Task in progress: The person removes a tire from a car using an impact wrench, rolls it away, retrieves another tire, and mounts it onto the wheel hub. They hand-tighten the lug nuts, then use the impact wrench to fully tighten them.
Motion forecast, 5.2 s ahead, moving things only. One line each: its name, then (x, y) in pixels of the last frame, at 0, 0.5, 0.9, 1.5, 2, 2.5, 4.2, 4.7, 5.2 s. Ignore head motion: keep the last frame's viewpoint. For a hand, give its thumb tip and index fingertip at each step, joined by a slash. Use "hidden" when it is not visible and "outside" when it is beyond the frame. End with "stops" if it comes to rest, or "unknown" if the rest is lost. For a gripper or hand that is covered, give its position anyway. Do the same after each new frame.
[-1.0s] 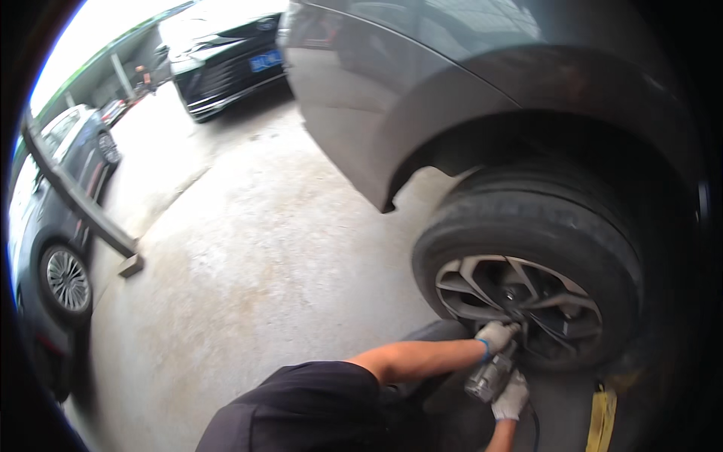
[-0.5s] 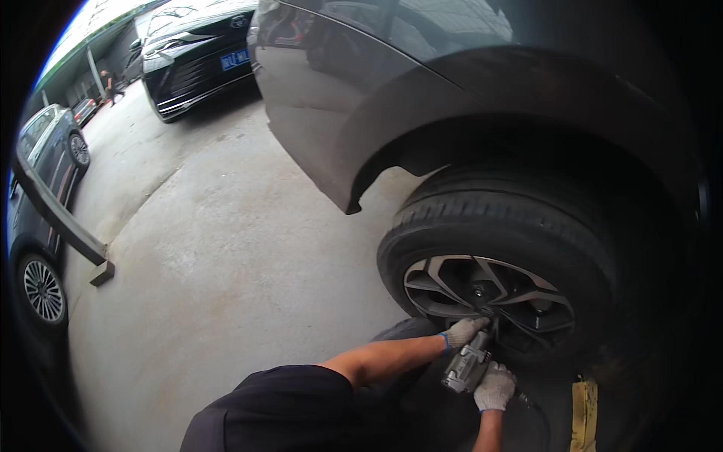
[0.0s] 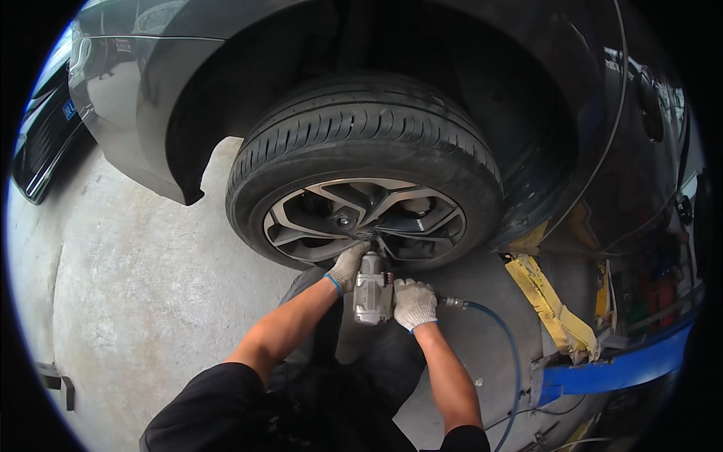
gray pneumatic impact wrench: (373, 292) (360, 312) (348, 282) (348, 279) (373, 288) (375, 284) (348, 291) (385, 291) (382, 284)
left hand: (367, 242)/(374, 246) (355, 254)/(363, 261) (342, 226)/(353, 235) (336, 224)/(354, 233) (367, 230)/(381, 240) (369, 225)/(382, 235) (343, 241)/(352, 243) (382, 236)/(391, 242) (376, 231)/(391, 240)
right hand: (403, 297)/(401, 288) (391, 314)/(390, 292) (368, 298)/(376, 272) (384, 287)/(382, 273) (392, 297)/(400, 277) (394, 298)/(400, 273) (377, 299)/(377, 289) (410, 291)/(414, 277) (412, 286)/(412, 279)

